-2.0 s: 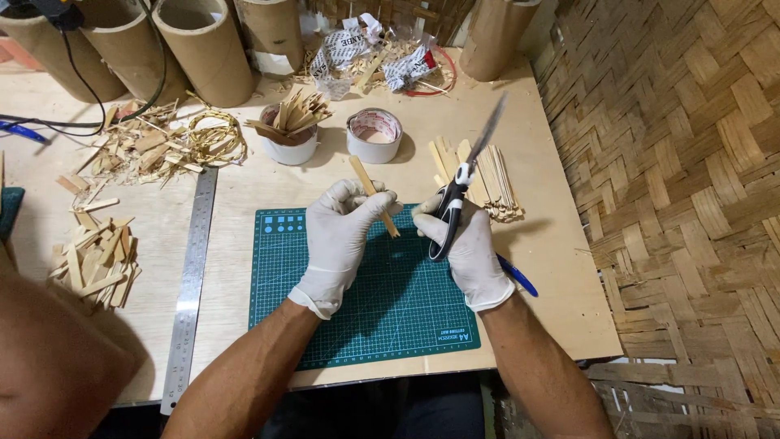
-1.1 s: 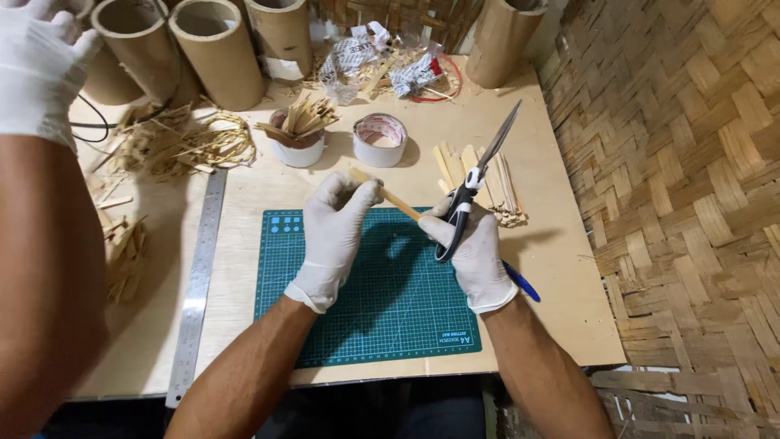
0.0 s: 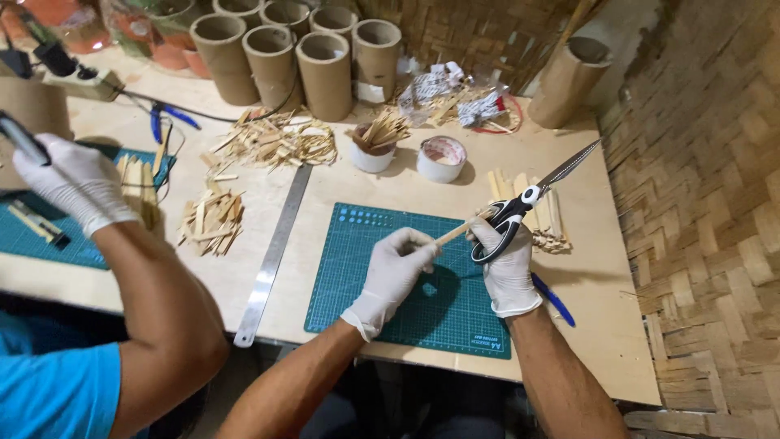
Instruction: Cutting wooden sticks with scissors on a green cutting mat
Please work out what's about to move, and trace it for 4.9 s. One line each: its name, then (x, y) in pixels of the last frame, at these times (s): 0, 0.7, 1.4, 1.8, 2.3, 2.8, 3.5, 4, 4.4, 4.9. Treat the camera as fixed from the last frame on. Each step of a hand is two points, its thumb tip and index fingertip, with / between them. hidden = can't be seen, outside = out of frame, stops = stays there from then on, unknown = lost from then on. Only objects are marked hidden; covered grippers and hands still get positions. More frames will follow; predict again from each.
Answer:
black and white scissors: (528, 199) (535, 199) (533, 198) (597, 201) (600, 189) (532, 176) (549, 176) (470, 191) (440, 218) (442, 221)
flat wooden stick: (461, 229) (454, 105) (454, 135) (448, 138) stops
flat wooden stick: hidden hidden hidden hidden hidden hidden (473, 181) (400, 162) stops
left hand: (439, 247)/(436, 244) (450, 127)/(448, 123) (443, 142)/(440, 144) (402, 171)/(397, 163) (372, 143)/(363, 146) (371, 159)/(370, 153) (472, 209)/(470, 196) (415, 166)/(414, 179) (403, 161)/(399, 175) (410, 161)/(407, 175)
right hand: (466, 219)/(479, 211) (488, 205)/(497, 202) (489, 203)/(498, 202) (542, 195)/(556, 193) (555, 198)/(576, 195) (541, 215)/(537, 210) (486, 211)/(502, 206) (445, 219)/(444, 227) (428, 249)/(429, 255) (431, 253)/(436, 258)

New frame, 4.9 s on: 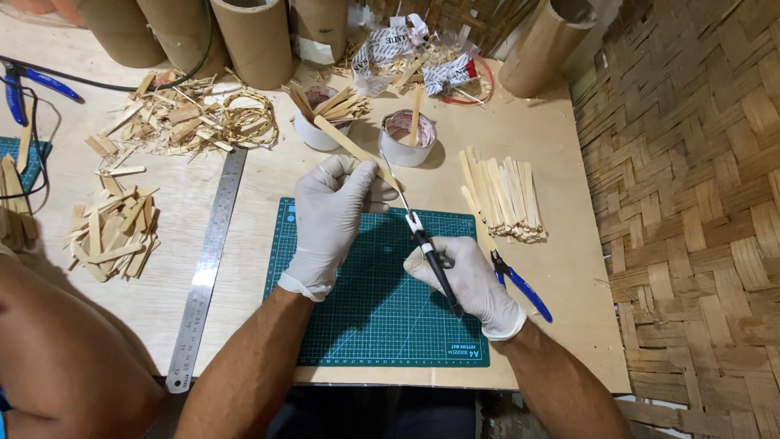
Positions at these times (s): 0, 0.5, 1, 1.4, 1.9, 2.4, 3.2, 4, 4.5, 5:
black and white scissors: (416, 226) (418, 224) (420, 224) (420, 223) (421, 223) (420, 224) (419, 223) (425, 235) (410, 249) (409, 240)
flat wooden stick: (358, 152) (362, 152) (366, 153) (369, 155) (367, 162) (365, 161) (365, 155) (326, 128) (363, 127) (364, 127)
left hand: (375, 157)/(372, 175) (396, 177)/(395, 186) (399, 180)/(401, 189) (398, 183)/(400, 191) (400, 186)/(402, 194) (400, 186)/(404, 194) (404, 186)/(408, 197) (363, 157)/(348, 161) (366, 157)/(367, 143) (363, 160)/(368, 148)
right hand: (405, 266)/(409, 269) (406, 265)/(414, 268) (408, 262)/(407, 261) (408, 261)/(409, 265) (406, 258)/(421, 271) (401, 259)/(433, 273) (398, 261)/(413, 262) (429, 274)/(414, 291) (414, 290)/(416, 314) (409, 276)/(421, 309)

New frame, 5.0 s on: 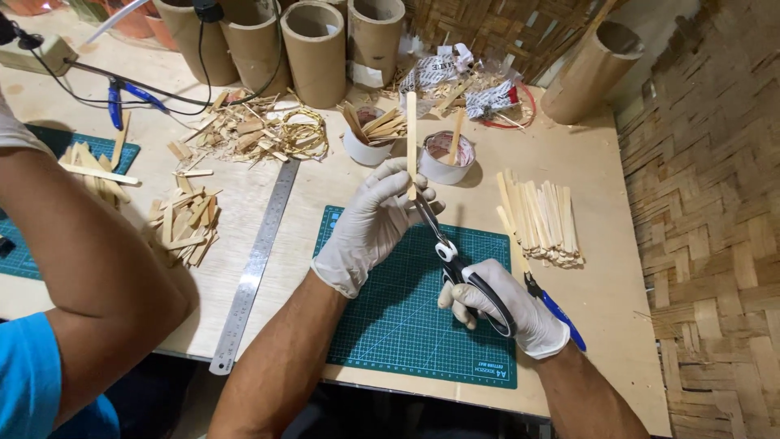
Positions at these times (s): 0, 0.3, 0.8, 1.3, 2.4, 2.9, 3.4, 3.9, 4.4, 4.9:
flat wooden stick: (412, 144) (410, 141) (427, 130) (436, 144) (456, 153) (419, 165) (430, 166) (433, 172) (427, 170) (427, 169)
left hand: (409, 173)/(413, 163) (410, 173)/(413, 162) (422, 182)/(437, 179) (434, 197)/(447, 195) (432, 191)/(460, 202) (446, 201)/(443, 210) (447, 199)/(433, 217) (445, 201)/(430, 223) stops
right hand: (445, 285)/(454, 320) (441, 289)/(448, 311) (447, 280)/(451, 300) (451, 277)/(445, 299) (453, 281)/(447, 295) (447, 297)/(446, 312) (444, 304)/(449, 315) (432, 301)/(446, 308) (428, 293)/(454, 309) (428, 296)/(459, 313)

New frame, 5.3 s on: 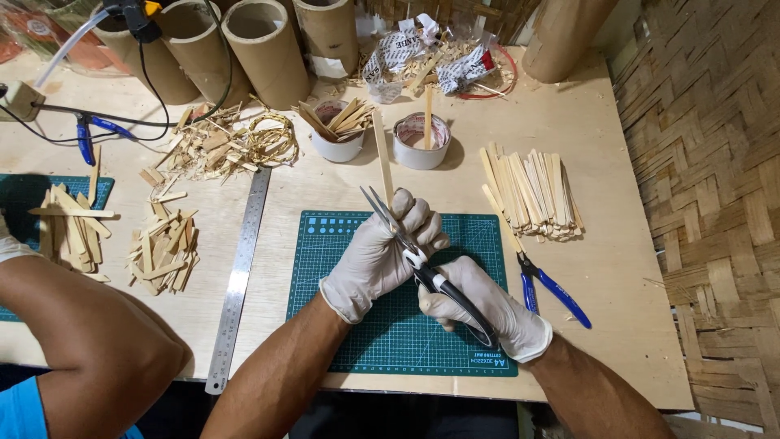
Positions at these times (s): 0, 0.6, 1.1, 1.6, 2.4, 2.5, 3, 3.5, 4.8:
black and white scissors: (414, 257) (413, 268) (508, 209) (509, 205) (530, 200) (532, 200) (536, 201) (521, 189) (434, 228)
flat wooden stick: (384, 162) (361, 163) (392, 190) (423, 211) (417, 201) (415, 201) (421, 201) (428, 203) (376, 162)
left hand: (409, 205)/(390, 225) (395, 197)/(385, 215) (420, 217)/(420, 230) (452, 224)/(458, 233) (456, 223)/(450, 224) (453, 219)/(448, 223) (457, 220)/(452, 227) (462, 229)/(459, 237) (408, 183)/(404, 194)
right hand: (406, 304)/(437, 318) (417, 333)/(415, 331) (446, 248)/(445, 235) (449, 250)/(457, 240) (460, 230)/(472, 220) (460, 233)/(474, 222) (460, 233)/(479, 225) (462, 243)/(472, 227) (422, 267)/(426, 275)

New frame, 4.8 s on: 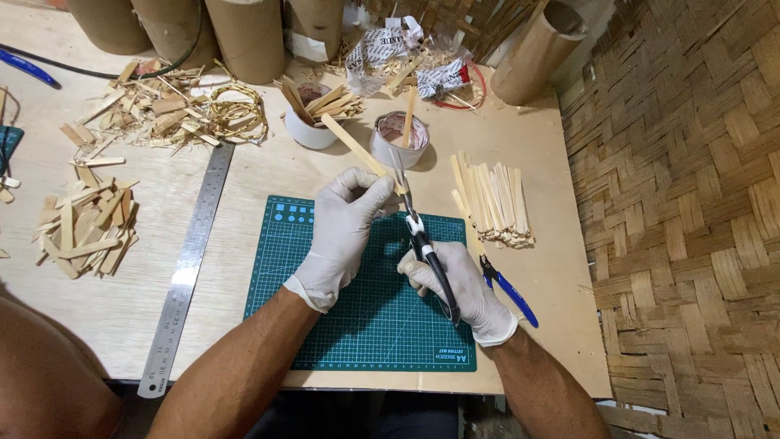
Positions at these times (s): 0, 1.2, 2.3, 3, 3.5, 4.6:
flat wooden stick: (362, 152) (364, 155) (364, 154) (370, 160) (369, 159) (360, 135)
left hand: (393, 177)/(386, 188) (398, 182)/(392, 192) (399, 186)/(394, 194) (414, 192)/(411, 196) (408, 191)/(406, 199) (390, 181)/(392, 185)
right hand: (401, 262)/(402, 271) (400, 265)/(410, 282) (395, 265)/(423, 284) (392, 262)/(425, 274) (396, 258)/(427, 274) (408, 259)/(401, 266)

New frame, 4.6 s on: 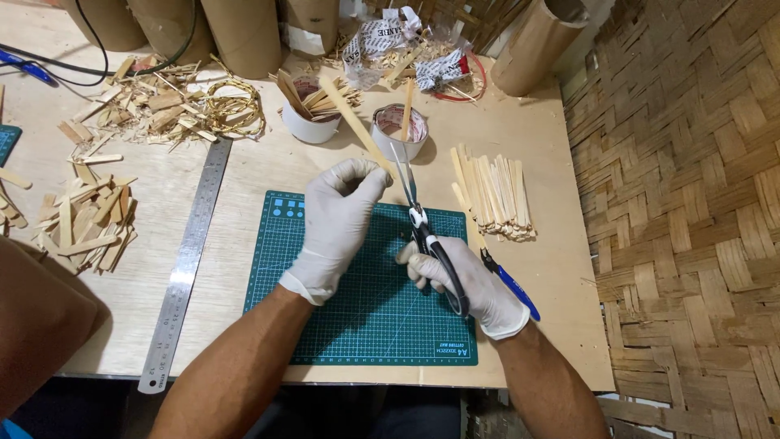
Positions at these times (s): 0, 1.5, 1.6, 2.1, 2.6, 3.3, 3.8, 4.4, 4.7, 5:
black and white scissors: (418, 218) (413, 225) (414, 225) (412, 224) (412, 225) (370, 269) stops
flat wooden stick: (357, 127) (393, 140) (395, 140) (396, 139) (387, 139) (330, 120) (351, 132) (375, 176) (364, 181) (359, 181)
left hand: (388, 173)/(390, 177) (411, 185)/(396, 199) (413, 185)/(398, 200) (409, 184)/(395, 198) (396, 191)/(394, 194) (365, 162)/(363, 167) (383, 172)/(381, 174) (410, 190)/(408, 180) (405, 187)/(400, 169) (400, 188)/(395, 172)
right hand: (408, 252)/(402, 259) (408, 259)/(428, 290) (408, 258)/(434, 294) (404, 262)/(426, 284) (403, 260)/(398, 275) (405, 319)/(407, 269) (395, 191)/(401, 182) (413, 192)/(416, 187) stops

